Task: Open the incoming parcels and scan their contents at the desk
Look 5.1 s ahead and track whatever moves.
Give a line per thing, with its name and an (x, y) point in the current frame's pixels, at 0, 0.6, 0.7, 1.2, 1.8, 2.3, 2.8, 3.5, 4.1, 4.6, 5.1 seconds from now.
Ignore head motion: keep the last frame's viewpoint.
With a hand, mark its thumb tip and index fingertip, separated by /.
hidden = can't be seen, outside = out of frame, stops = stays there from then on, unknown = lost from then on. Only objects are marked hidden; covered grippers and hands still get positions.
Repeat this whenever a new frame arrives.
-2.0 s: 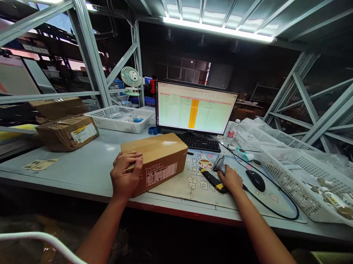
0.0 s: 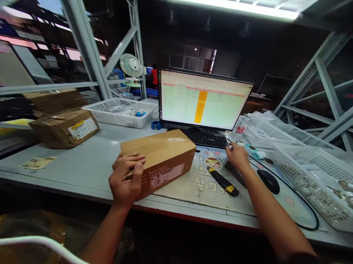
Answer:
brown cardboard beauty parcel: (160, 160) (160, 159) (159, 158) (162, 170) (158, 170) (160, 173) (162, 180) (141, 182) (151, 166) stops
black and yellow utility knife: (223, 182) (223, 182) (223, 182) (226, 179) (214, 174) (223, 192) (224, 216) (232, 236) (221, 187) (201, 161) (208, 187)
left hand: (139, 164)/(144, 166) (140, 163)/(144, 164) (139, 163)/(144, 165) (125, 157)/(132, 166) (143, 141)/(148, 145) (143, 142)/(149, 145) (146, 144)/(150, 146) (167, 219)/(153, 192) (146, 141)/(142, 132) unknown
right hand: (227, 146)/(228, 145) (208, 146)/(211, 142) (206, 148)/(208, 144) (217, 174)/(214, 173) (201, 156)/(200, 161) (202, 169)/(203, 177) (203, 183)/(205, 190) (223, 208)/(221, 204) (206, 171)/(205, 167) (189, 156)/(187, 148) (190, 175)/(185, 162)

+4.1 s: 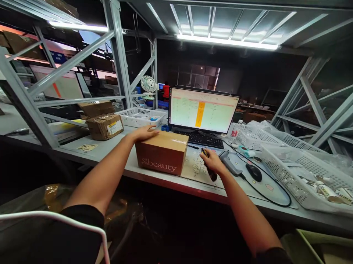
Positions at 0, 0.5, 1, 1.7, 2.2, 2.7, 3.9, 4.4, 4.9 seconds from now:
black and yellow utility knife: (209, 165) (197, 148) (200, 161) (162, 125) (170, 130) (209, 161) (216, 170) stops
right hand: (199, 154)/(200, 153) (189, 145)/(187, 141) (187, 154)/(185, 147) (149, 131)/(149, 133) (156, 135)/(159, 137) (206, 161)/(204, 156) (171, 146)/(174, 149) (169, 141)/(176, 139) (177, 178)/(173, 168)

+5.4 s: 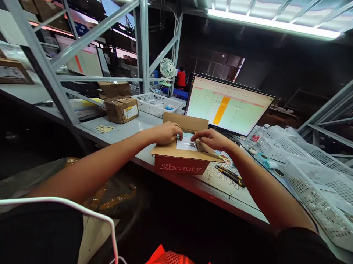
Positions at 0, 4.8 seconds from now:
right hand: (203, 140)/(193, 142) outside

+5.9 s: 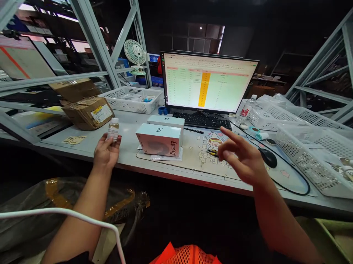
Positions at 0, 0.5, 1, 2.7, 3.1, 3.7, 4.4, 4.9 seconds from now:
small white-capped bottle: (113, 131) (108, 128) (108, 123) (122, 135) stops
light blue beauty product box: (159, 140) (159, 140) (159, 140) (164, 148) (177, 171) (165, 168) (155, 173) (166, 169)
light blue beauty product box: (167, 121) (167, 121) (167, 121) (167, 121) (167, 121) (167, 121) (167, 121) (190, 112)
left hand: (113, 138)/(107, 135) (109, 133)/(112, 132) (106, 132)/(111, 126) (148, 159)/(149, 141) (150, 173)/(161, 169) (147, 171)/(149, 158) (135, 163)/(138, 162) (152, 153)/(154, 156)
right hand: (227, 155)/(219, 134) (235, 147)/(240, 141) (237, 146)/(241, 140) unknown

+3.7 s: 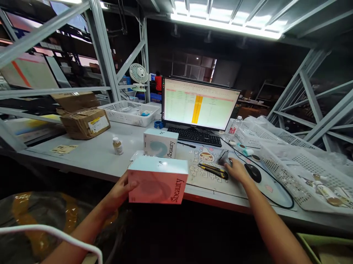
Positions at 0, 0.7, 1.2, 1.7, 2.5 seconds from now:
light blue beauty product box: (158, 180) (147, 185) (158, 181) (169, 179) (183, 176)
light blue beauty product box: (161, 144) (161, 144) (184, 129) (201, 145) (189, 158)
left hand: (140, 182)/(142, 170) (128, 174)/(131, 174) (146, 165)/(147, 168) unknown
right hand: (225, 163)/(227, 159) (167, 143)/(170, 128) (195, 127)/(197, 124) (208, 160)/(218, 139) (226, 163)/(232, 158)

